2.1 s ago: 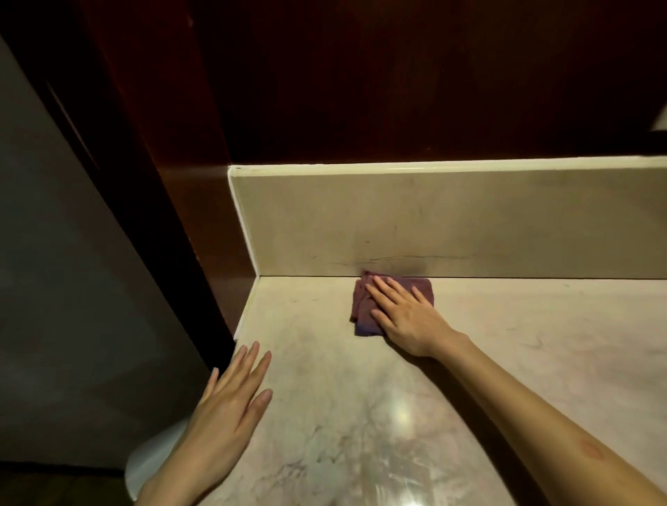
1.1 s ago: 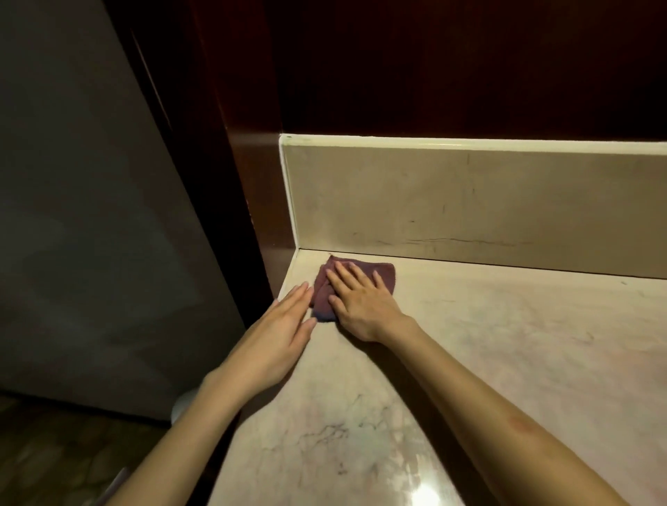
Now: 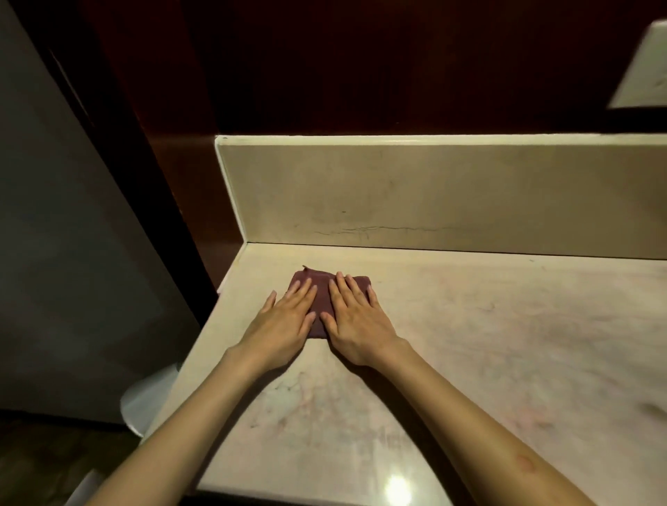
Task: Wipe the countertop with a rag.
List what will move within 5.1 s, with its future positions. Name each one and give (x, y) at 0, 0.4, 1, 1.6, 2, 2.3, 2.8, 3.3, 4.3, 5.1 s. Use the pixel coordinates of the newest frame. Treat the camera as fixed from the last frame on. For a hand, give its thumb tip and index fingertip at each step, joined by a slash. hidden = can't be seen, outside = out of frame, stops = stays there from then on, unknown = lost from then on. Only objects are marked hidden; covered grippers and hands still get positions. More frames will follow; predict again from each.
purple rag: (326, 303) (428, 325) (357, 328) (224, 340) (254, 347) (332, 352) (480, 369) (392, 377) (184, 437) (462, 479)
left hand: (315, 307)/(316, 278) (416, 333)/(413, 298) (342, 337)/(344, 302) (199, 352)/(209, 317) (234, 356)/(244, 317) (319, 360)/(322, 322) (470, 382)/(468, 338) (379, 388)/(385, 344) (154, 473)/(191, 388) outside/(448, 414)
right hand: (323, 309)/(332, 275) (431, 331)/(438, 293) (356, 334)/(368, 296) (209, 347)/(228, 307) (247, 356)/(264, 313) (330, 360)/(341, 317) (483, 379)/(489, 335) (390, 384)/(404, 339) (172, 468)/(213, 375) outside/(455, 404)

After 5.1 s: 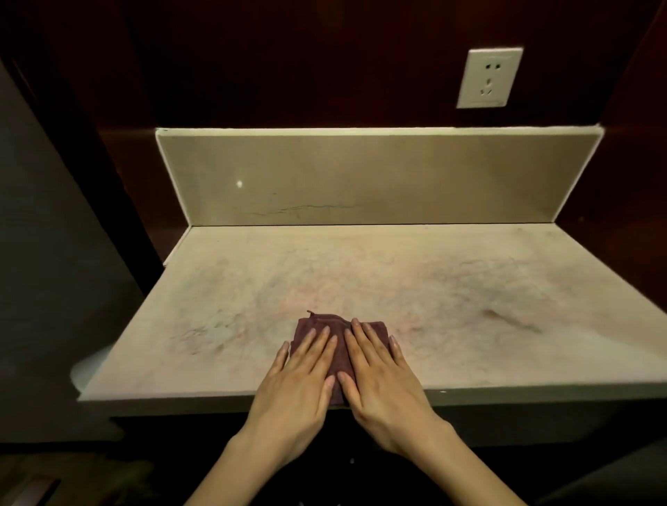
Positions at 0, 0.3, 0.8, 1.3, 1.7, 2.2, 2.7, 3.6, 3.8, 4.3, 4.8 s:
purple rag: (340, 357) (382, 353) (378, 294) (372, 244) (377, 237) (430, 237) (512, 238) (448, 246) (414, 249) (388, 253) (473, 256)
left hand: (331, 378)/(336, 321) (385, 363)/(376, 319) (374, 300)/(371, 272) (369, 248)/(366, 230) (374, 241)/(369, 224) (428, 240)/(422, 224) (512, 239)/(505, 224) (446, 249)/(439, 231) (411, 253)/(404, 233) (391, 254)/(379, 237) (483, 255)/(465, 239)
right hand: (345, 372)/(345, 318) (391, 368)/(383, 316) (379, 296)/(382, 268) (373, 246)/(376, 226) (388, 233)/(378, 220) (435, 235)/(430, 220) (516, 237)/(519, 221) (450, 244)/(452, 225) (415, 249)/(416, 227) (390, 252)/(386, 234) (474, 259)/(471, 237)

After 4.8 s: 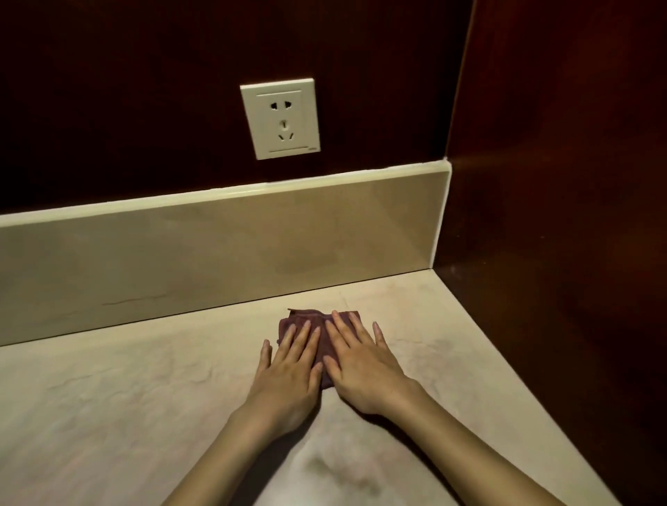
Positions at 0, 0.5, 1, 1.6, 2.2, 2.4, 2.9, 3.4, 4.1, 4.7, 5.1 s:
purple rag: (322, 346) (432, 328) (402, 343) (194, 432) (200, 443) (276, 418) (459, 375) (448, 386) outside outside (417, 488)
left hand: (321, 356)/(317, 318) (433, 340)/(425, 307) (399, 355)/(392, 321) (180, 454)/(183, 400) (193, 462)/(190, 408) (272, 436)/(265, 387) (461, 388)/(446, 347) (447, 402)/(438, 360) outside/(146, 482) outside/(192, 493) outside/(402, 437)
right hand: (324, 350)/(326, 313) (438, 333)/(438, 302) (404, 347)/(407, 313) (190, 440)/(207, 384) (201, 451)/(210, 394) (281, 427)/(284, 373) (467, 380)/(466, 340) (452, 391)/(456, 348) outside/(171, 460) outside/(214, 472) (426, 502)/(421, 424)

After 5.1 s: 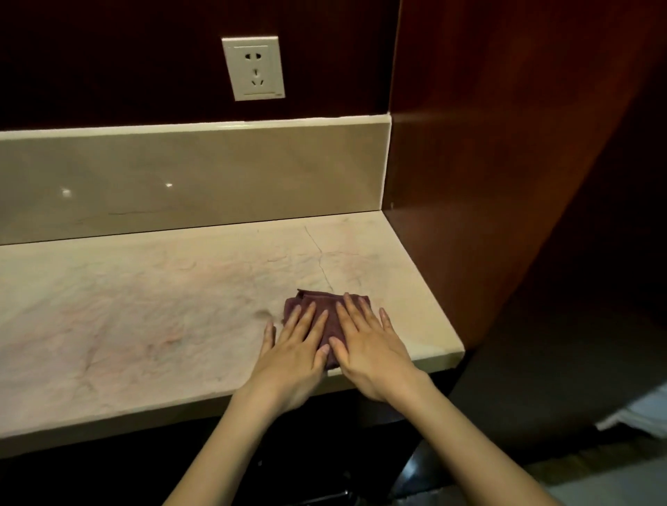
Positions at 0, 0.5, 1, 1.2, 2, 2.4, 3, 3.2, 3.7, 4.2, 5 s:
purple rag: (328, 328) (401, 316) (317, 345) (235, 364) (206, 375) (333, 355) (407, 325) (398, 308) (373, 254) (360, 223) (334, 228)
left hand: (327, 337)/(324, 300) (400, 327)/(399, 295) (307, 360)/(314, 322) (224, 380)/(235, 337) (190, 404)/(206, 340) (331, 384)/(336, 321) (411, 342)/(412, 304) (399, 318)/(400, 288) (373, 259)/(372, 239) (355, 231)/(360, 212) (330, 230)/(329, 216)
right hand: (331, 331)/(339, 294) (405, 322)/(412, 290) (315, 349)/(333, 312) (229, 366)/(256, 324) (201, 397)/(240, 366) (342, 374)/(353, 314) (410, 329)/(425, 302) (400, 311)/(416, 286) (376, 254)/(390, 239) (361, 223)/(373, 212) (331, 225)/(343, 212)

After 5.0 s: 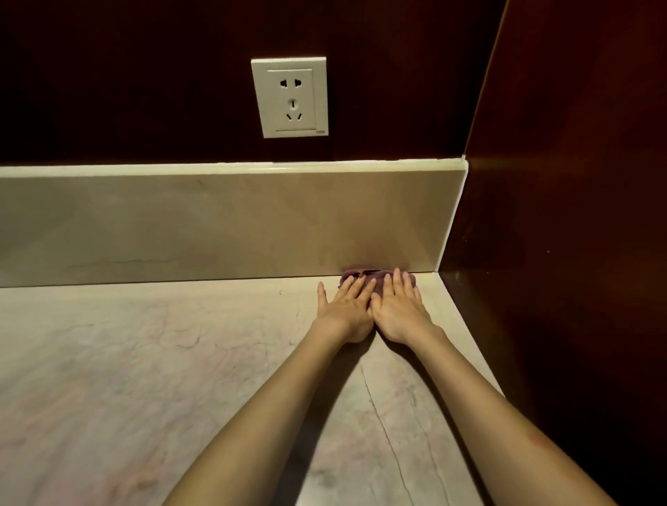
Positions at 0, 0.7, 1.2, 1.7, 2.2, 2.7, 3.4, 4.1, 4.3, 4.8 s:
purple rag: (377, 293) (289, 295) (164, 302) (66, 306) outside outside outside outside outside outside
left hand: (373, 299)/(372, 276) (279, 303)/(286, 278) (149, 307)/(165, 282) (49, 314)/(68, 287) outside outside outside outside outside outside
right hand: (375, 291)/(390, 271) (284, 294)/(307, 274) (154, 297)/(186, 277) (50, 304)/(88, 280) outside/(9, 286) outside outside outside outside outside

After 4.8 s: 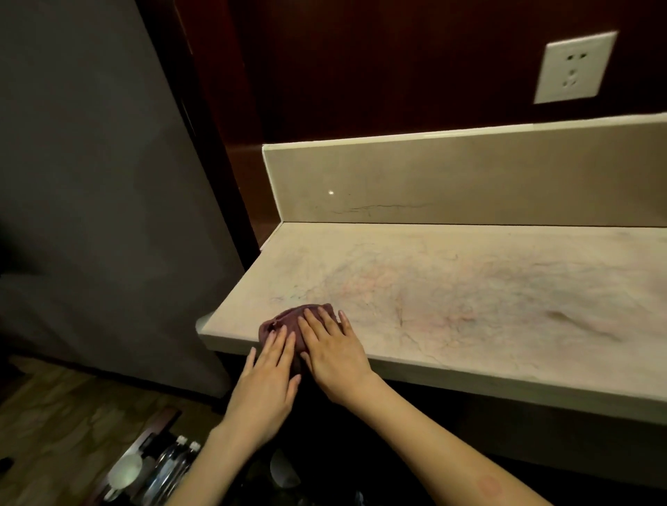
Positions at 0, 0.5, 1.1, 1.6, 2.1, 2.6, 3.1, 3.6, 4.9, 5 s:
purple rag: (298, 336) (407, 340) (586, 364) outside outside (642, 274) (613, 246) (605, 278) (538, 293) (528, 279)
left hand: (300, 361)/(290, 320) (405, 381)/(394, 359) (577, 416)/(554, 396) outside outside (640, 275)/(626, 254) (612, 246)/(601, 230) (608, 284)/(595, 261) (532, 297)/(527, 272) (523, 281)/(518, 259)
right hand: (302, 343)/(300, 307) (414, 368)/(419, 353) (596, 390)/(599, 348) outside outside (644, 272)/(661, 253) (616, 243)/(630, 227) (610, 275)/(621, 255) (542, 290)/(556, 267) (532, 276)/(545, 256)

